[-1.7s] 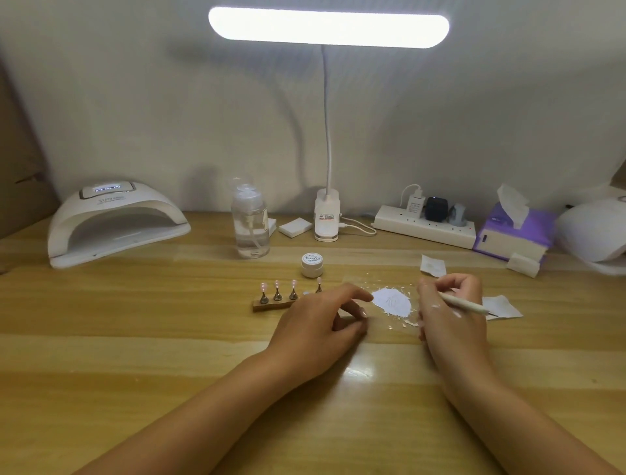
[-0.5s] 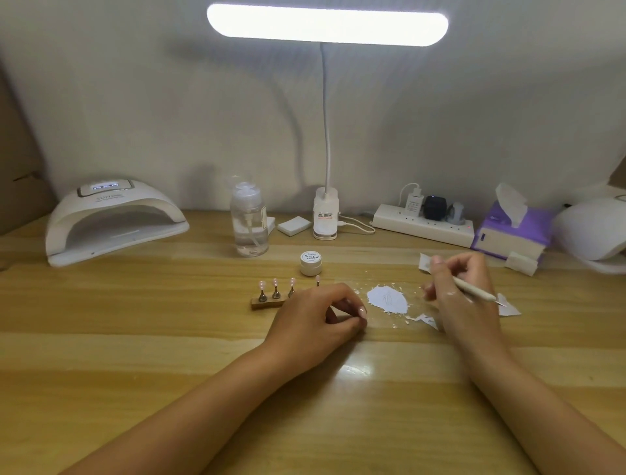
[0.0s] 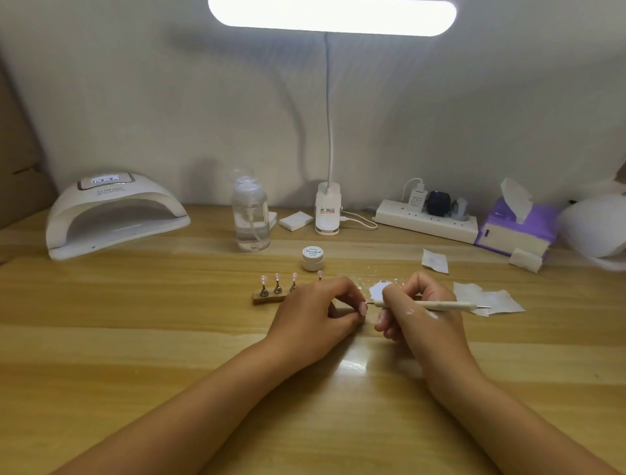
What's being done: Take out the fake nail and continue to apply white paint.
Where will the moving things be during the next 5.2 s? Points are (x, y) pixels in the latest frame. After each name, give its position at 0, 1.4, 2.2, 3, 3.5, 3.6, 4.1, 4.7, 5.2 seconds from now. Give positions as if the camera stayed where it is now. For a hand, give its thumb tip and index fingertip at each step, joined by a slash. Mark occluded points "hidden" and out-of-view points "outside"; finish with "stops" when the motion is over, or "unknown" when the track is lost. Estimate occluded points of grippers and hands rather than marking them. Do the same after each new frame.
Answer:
white dotting pen: (428, 306) (426, 306) (441, 291) (430, 308) (426, 309) (426, 309) (426, 309) (425, 309) (451, 282)
right hand: (383, 292)/(397, 302) (382, 297)/(397, 305) (412, 284)/(423, 294) (380, 287)/(397, 296) (379, 300)/(398, 309) (378, 300)/(396, 309) (378, 299)/(395, 309) (379, 301)/(394, 309) (419, 256)/(418, 270)

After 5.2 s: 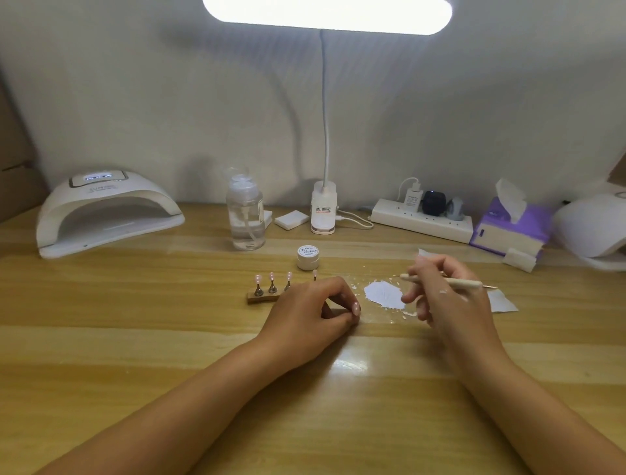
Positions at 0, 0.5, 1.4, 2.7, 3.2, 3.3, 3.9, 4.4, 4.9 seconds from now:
white dotting pen: (446, 281) (437, 295) (429, 298) (421, 308) stops
right hand: (414, 255)/(413, 269) (407, 288)/(417, 297) (387, 271)/(392, 284) (377, 297)/(392, 306) (378, 299)/(397, 310) (378, 299)/(396, 308) (377, 300)/(393, 309) (382, 300)/(397, 315) (377, 301)/(396, 314)

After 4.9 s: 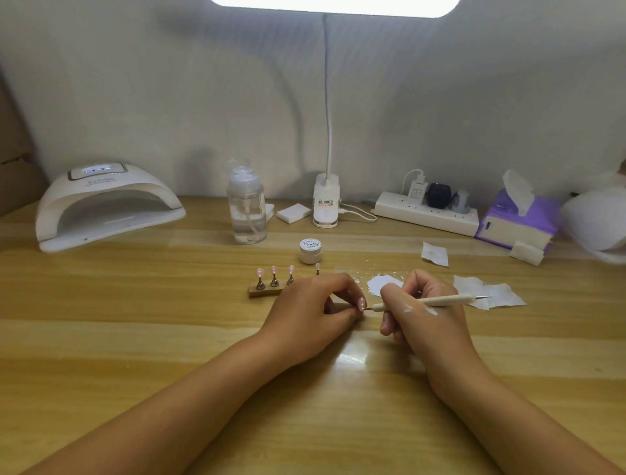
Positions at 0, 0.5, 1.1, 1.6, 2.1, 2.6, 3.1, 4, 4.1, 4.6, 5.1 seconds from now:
white dotting pen: (427, 303) (428, 302) (431, 301) (431, 301) (432, 301) (430, 301) (428, 302) (443, 301) stops
pink fake nail on metal stand: (361, 304) (361, 304) (362, 305) (362, 304) (362, 305) (362, 305) (361, 305) (359, 297) (356, 282) (302, 251) (307, 269)
left hand: (358, 311)/(366, 310) (360, 311)/(366, 310) (359, 312)/(365, 311) (358, 312)/(365, 312) (360, 312)/(366, 311) (358, 312)/(365, 311) (359, 312)/(365, 311) (357, 303)/(362, 300) (355, 291)/(358, 288) (310, 252)/(302, 256) (313, 266)/(305, 273)
right hand: (381, 295)/(401, 308) (383, 297)/(402, 309) (385, 287)/(405, 302) (387, 288)/(403, 300) (387, 287)/(405, 300) (385, 290)/(404, 302) (385, 293)/(402, 306) (416, 255)/(415, 272) (416, 254)/(415, 271) (411, 257)/(409, 275) (406, 258)/(405, 278)

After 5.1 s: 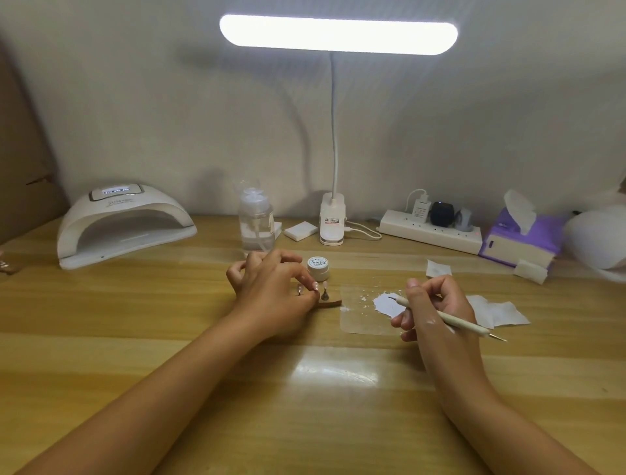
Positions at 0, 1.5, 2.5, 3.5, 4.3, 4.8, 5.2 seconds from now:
white dotting pen: (446, 317) (459, 295) (436, 303) (436, 314) (429, 319) stops
pink fake nail on metal stand: (325, 288) (374, 322) (370, 320) (368, 321) stops
left hand: (321, 284)/(313, 291) (371, 327)/(374, 325) (370, 323)/(372, 320) (363, 326)/(370, 324) stops
right hand: (411, 277)/(410, 296) (439, 280)/(440, 284) (415, 293)/(424, 304) (389, 284)/(397, 298) (380, 307)/(400, 318) stops

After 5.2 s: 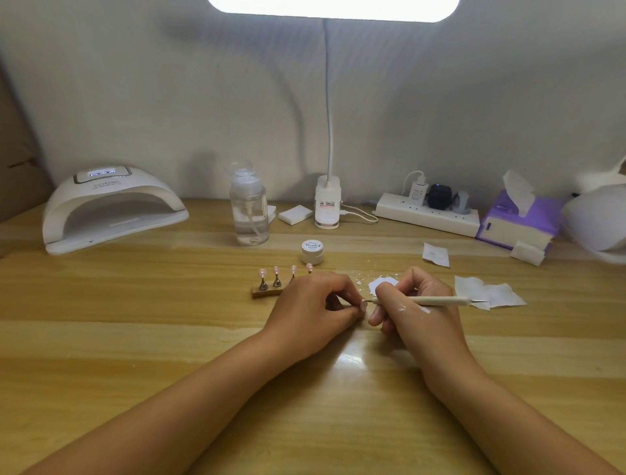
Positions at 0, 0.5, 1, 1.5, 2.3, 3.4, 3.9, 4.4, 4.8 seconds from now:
white dotting pen: (424, 301) (458, 295) (439, 286) (449, 283) (429, 297) (426, 297) (452, 285) (445, 287) (453, 277)
right hand: (377, 291)/(395, 301) (404, 253)/(415, 272) (409, 284)/(421, 291) (418, 278)/(428, 287) (393, 283)/(415, 298) (392, 285)/(410, 298) (424, 277)/(435, 289) (413, 284)/(425, 292) (424, 240)/(422, 255)

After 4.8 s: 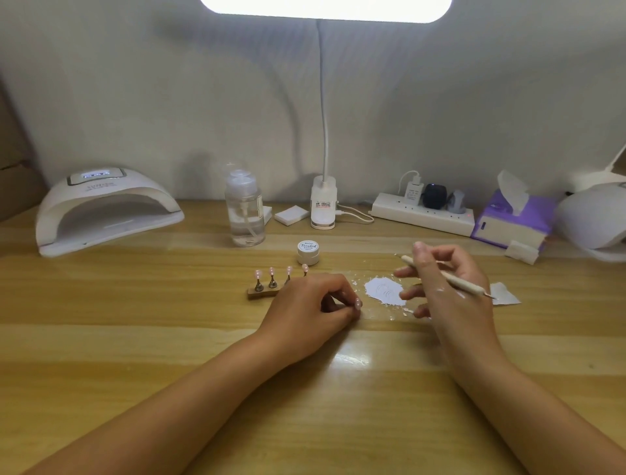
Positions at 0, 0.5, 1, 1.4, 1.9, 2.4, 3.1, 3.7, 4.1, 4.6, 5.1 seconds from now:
white dotting pen: (447, 277) (424, 299) stops
right hand: (418, 240)/(416, 255) (380, 292)/(398, 302) (377, 292)/(395, 302) (377, 293)/(395, 304) (378, 293)/(396, 303) (377, 292)/(394, 302) (376, 287)/(391, 299) (378, 292)/(394, 302) stops

